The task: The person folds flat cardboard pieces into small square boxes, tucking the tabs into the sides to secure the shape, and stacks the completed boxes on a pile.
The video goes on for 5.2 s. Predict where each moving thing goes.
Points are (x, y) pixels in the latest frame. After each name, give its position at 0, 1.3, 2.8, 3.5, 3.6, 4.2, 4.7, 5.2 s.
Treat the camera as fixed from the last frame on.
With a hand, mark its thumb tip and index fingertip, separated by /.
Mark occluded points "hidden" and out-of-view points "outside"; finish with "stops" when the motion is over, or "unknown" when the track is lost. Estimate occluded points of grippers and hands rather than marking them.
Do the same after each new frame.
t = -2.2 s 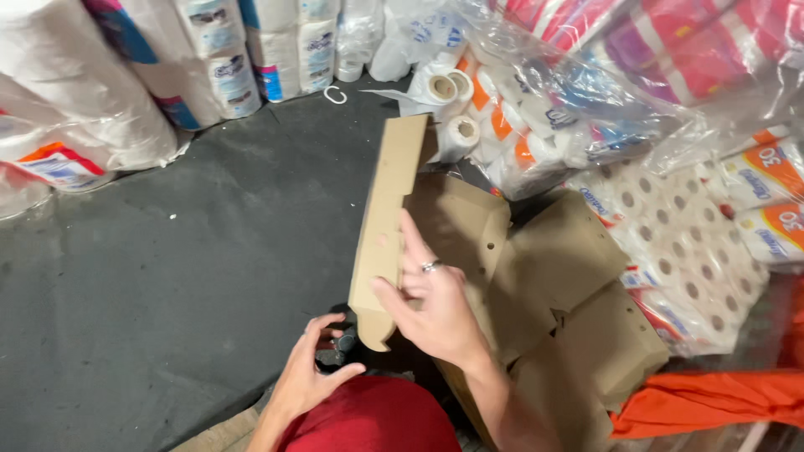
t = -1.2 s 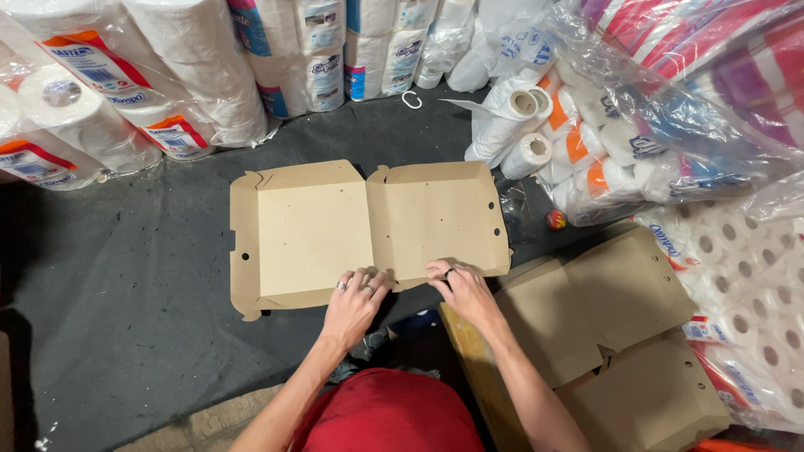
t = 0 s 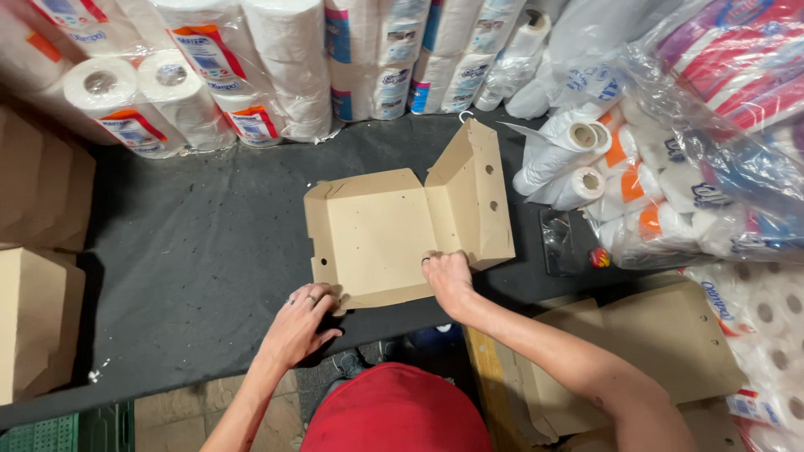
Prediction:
brown cardboard clamshell box: (425, 226) (414, 242) (407, 227) (407, 231) (403, 230) (396, 228) (393, 227) (388, 200)
left hand: (339, 333)/(335, 308) (336, 285)/(352, 276) (404, 292)/(399, 285) (370, 285)/(371, 281) (368, 288)/(366, 287) (366, 282)/(366, 282) (302, 300)/(311, 286) (379, 325)/(384, 325)
right hand: (444, 277)/(435, 268) (459, 310)/(458, 316) (465, 317)/(470, 308) (508, 315)/(507, 299) (504, 309)/(505, 282) (391, 286)/(401, 287) (373, 329)/(389, 318) (438, 247)/(453, 227)

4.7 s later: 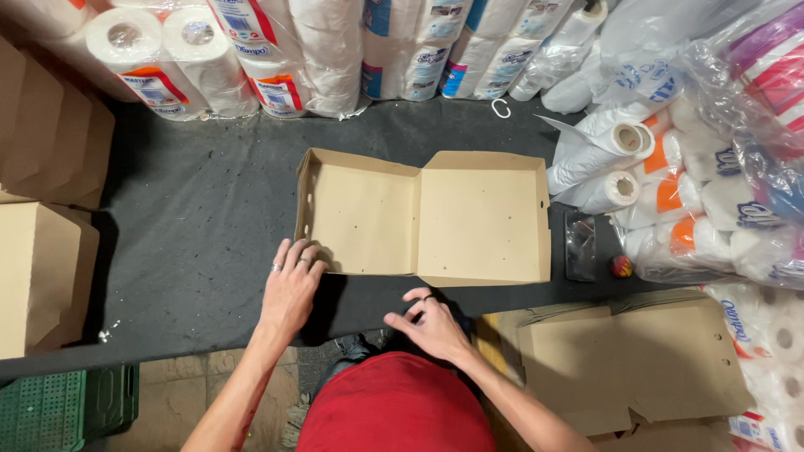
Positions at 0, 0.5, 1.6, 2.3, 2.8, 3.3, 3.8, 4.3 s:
brown cardboard clamshell box: (418, 218) (415, 189) (414, 182) (414, 180) (413, 181) (409, 239) (385, 243) (349, 251)
left hand: (316, 282)/(326, 269) (392, 315)/(397, 316) (326, 284)/(333, 278) (341, 283)/(348, 280) (336, 293)/(350, 285) (316, 272)/(324, 262) (333, 280)/(318, 264) (292, 304)/(286, 290)
right hand: (386, 319)/(402, 309) (461, 242)/(477, 222) (429, 297)/(435, 298) (435, 302)/(438, 302) (459, 227)/(469, 205) (474, 262)/(471, 246) (432, 285)/(435, 271) (400, 286)/(397, 276)

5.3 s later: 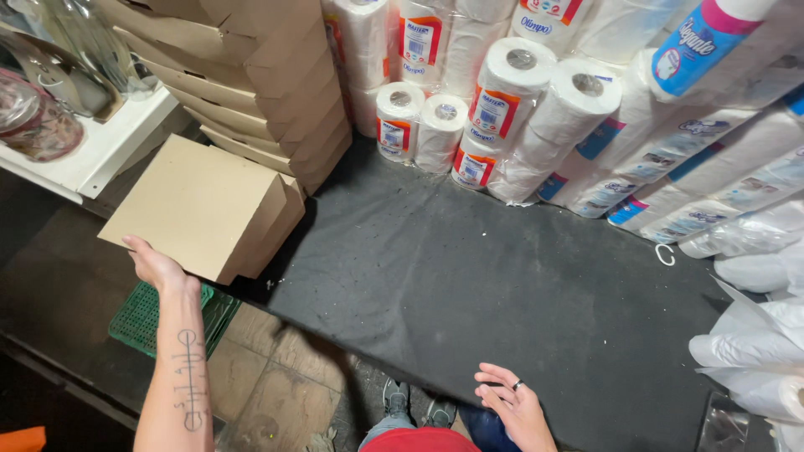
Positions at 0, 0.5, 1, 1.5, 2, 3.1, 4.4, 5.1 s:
brown cardboard clamshell box: (199, 207) (357, 235) stops
brown cardboard clamshell box: outside outside outside outside outside (589, 345) (582, 347) (583, 332)
right hand: (484, 390)/(481, 368) outside outside outside outside (481, 364)/(469, 341) (585, 412)/(597, 427) (494, 380)/(499, 362)

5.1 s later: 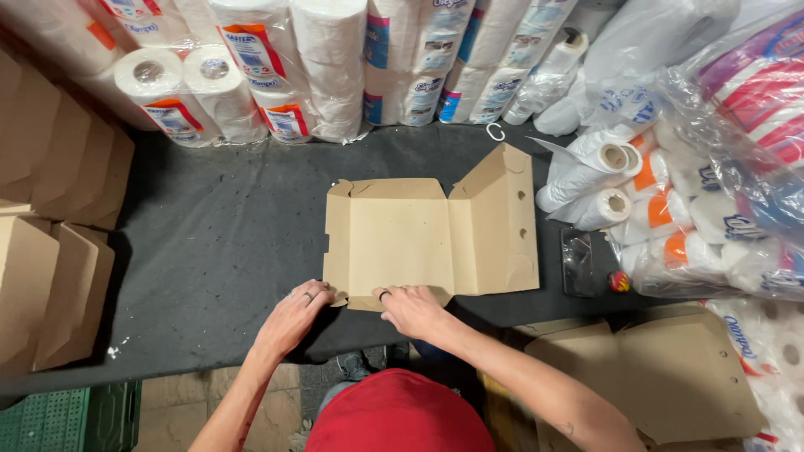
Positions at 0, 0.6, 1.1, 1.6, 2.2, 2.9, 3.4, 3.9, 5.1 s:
brown cardboard clamshell box: (440, 239) (436, 235) (444, 232) (434, 248) (421, 228) (411, 226) (413, 229) (414, 233) (400, 228)
left hand: (327, 310)/(330, 298) (329, 307)/(325, 298) (361, 299)/(356, 292) (349, 268)/(354, 262) (406, 302)/(394, 287) (429, 291)/(413, 288) (421, 301)/(414, 290) (380, 289)/(380, 288) (313, 319)/(328, 309)
right hand: (389, 318)/(389, 299) (384, 291)/(393, 297) (384, 293)/(395, 300) (396, 331)/(397, 337) (482, 306)/(478, 293) (494, 337)/(492, 337) (469, 320)/(473, 303) (443, 311)/(443, 294) (432, 278)/(443, 271)

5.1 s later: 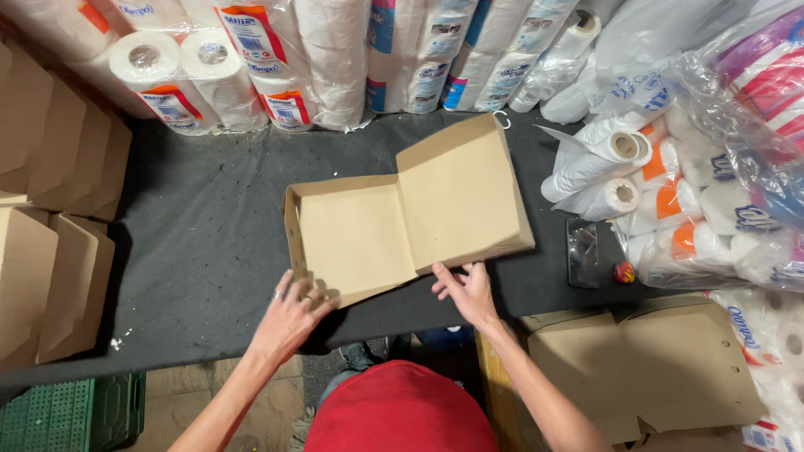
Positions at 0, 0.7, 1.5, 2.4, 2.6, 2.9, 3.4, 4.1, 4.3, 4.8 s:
brown cardboard clamshell box: (406, 220) (424, 188) (419, 184) (422, 193) (414, 240) (419, 236) (414, 240) (298, 254) (132, 293) outside
left hand: (319, 312)/(333, 301) (434, 297)/(430, 288) (331, 268)/(339, 265) (353, 294)/(362, 282) (324, 273)/(339, 267) (327, 255)/(343, 249) (370, 244)/(350, 238) (260, 319)/(254, 311) (75, 383)/(108, 359) outside
right hand: (438, 270)/(449, 262) (447, 306)/(450, 290) (431, 298)/(431, 281) (485, 224)/(487, 195) (491, 263)/(482, 249) (516, 258)/(481, 257) (469, 248)/(474, 241) (353, 315)/(359, 271) (331, 342)/(327, 292) (409, 331)/(404, 310)

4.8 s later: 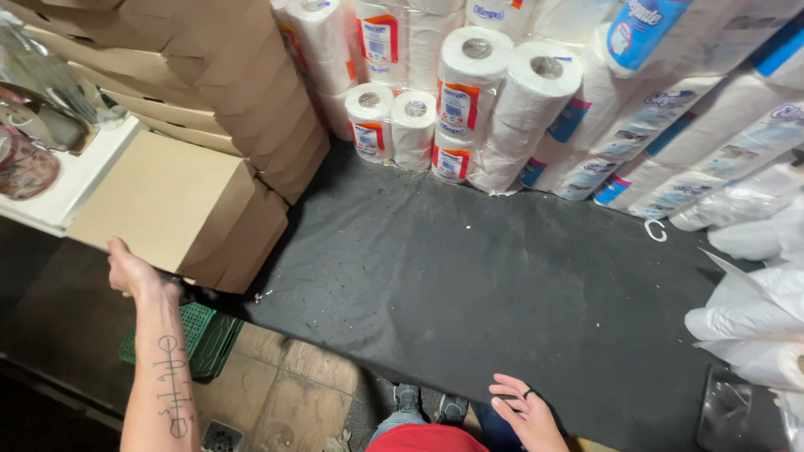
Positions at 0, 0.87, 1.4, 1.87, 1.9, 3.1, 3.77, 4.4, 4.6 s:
brown cardboard clamshell box: (163, 203) hidden hidden hidden hidden (259, 239) stops
brown cardboard clamshell box: hidden outside outside (671, 373) (633, 360) (544, 319) (554, 315) (546, 305) (532, 301)
left hand: (113, 243)/(122, 252) (489, 393)/(498, 386) (494, 410)/(503, 402) (507, 414)/(492, 351) (497, 395)/(480, 339) (500, 369)/(497, 369) (476, 378)/(482, 357) (411, 337)/(410, 337) (424, 342)/(426, 333)
right hand: (496, 403)/(496, 379) outside outside (530, 331)/(554, 299) (509, 318)/(525, 290) (547, 390)/(547, 396) (552, 374)/(549, 385) (467, 348)/(476, 359) (469, 348)/(474, 359)

